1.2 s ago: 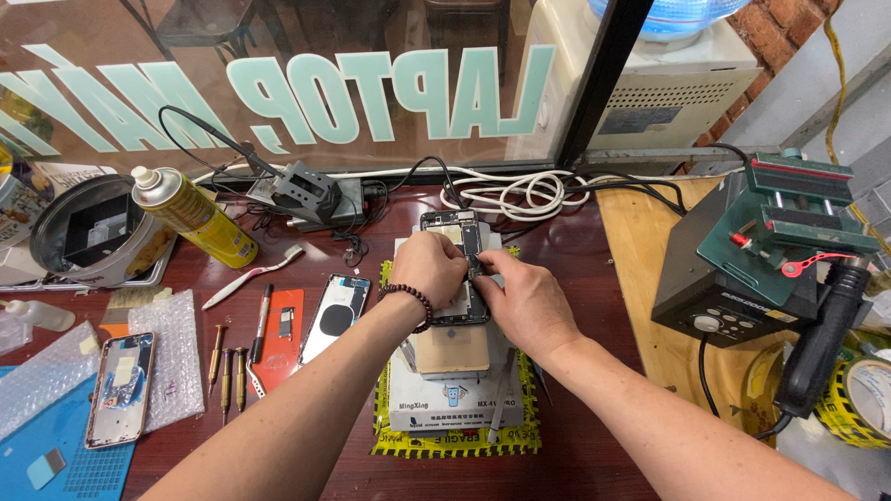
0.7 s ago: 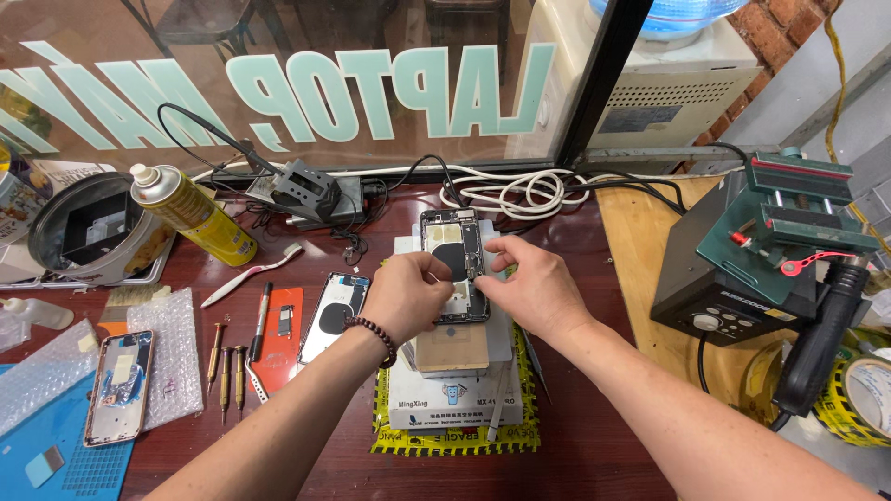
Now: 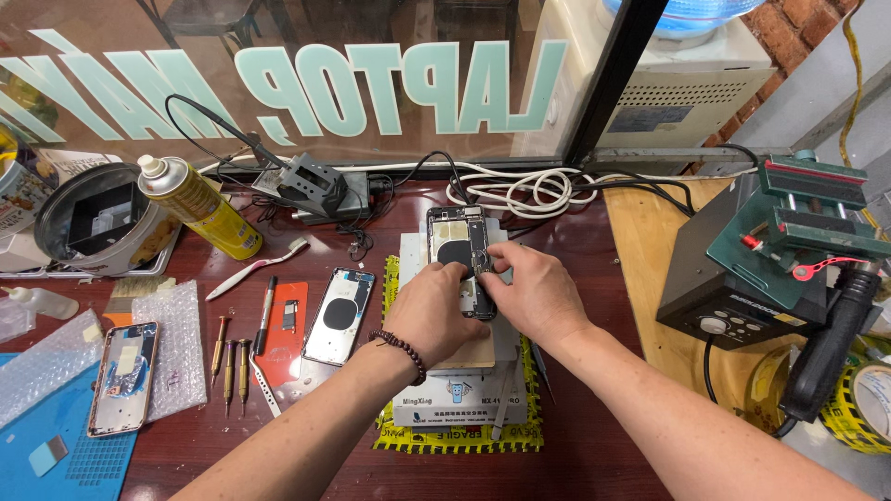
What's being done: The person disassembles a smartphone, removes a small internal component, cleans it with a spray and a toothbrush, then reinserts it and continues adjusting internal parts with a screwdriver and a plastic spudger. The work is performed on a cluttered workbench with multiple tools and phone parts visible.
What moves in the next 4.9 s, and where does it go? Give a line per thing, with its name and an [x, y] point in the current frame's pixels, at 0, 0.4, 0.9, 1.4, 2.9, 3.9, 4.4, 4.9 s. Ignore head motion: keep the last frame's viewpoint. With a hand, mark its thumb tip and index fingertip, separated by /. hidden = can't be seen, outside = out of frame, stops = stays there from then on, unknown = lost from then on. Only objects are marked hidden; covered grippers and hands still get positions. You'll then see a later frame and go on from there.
left hand: [485, 335]/[463, 277] [485, 335]/[465, 281] [487, 322]/[464, 274] [470, 259]/[471, 267] [470, 267]/[461, 278] [466, 266]/[464, 269] [470, 272]/[460, 277] [471, 277]/[463, 279]

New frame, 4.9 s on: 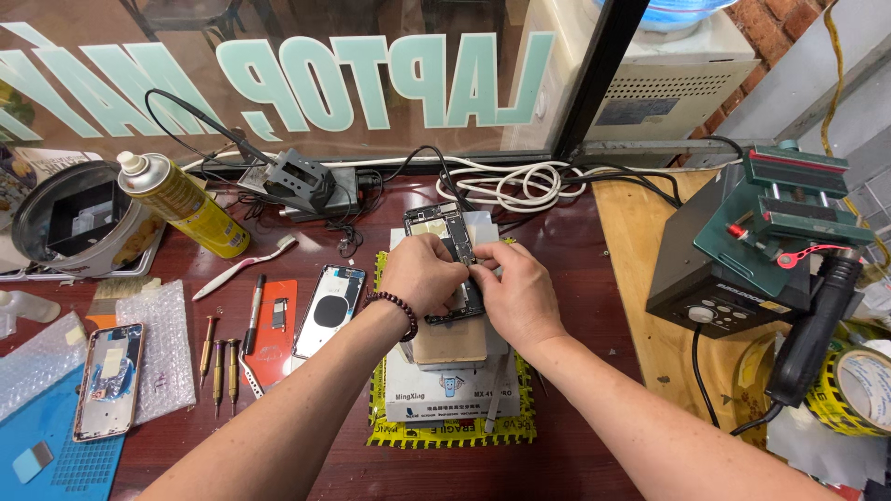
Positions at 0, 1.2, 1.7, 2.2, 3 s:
left hand: [462, 270]/[454, 272] [472, 307]/[453, 271] [463, 319]/[449, 286] [459, 325]/[454, 293] [437, 296]/[416, 285]
right hand: [474, 268]/[477, 253] [478, 266]/[482, 263] [476, 280]/[484, 276] [481, 285]/[488, 291] [525, 298]/[522, 300]

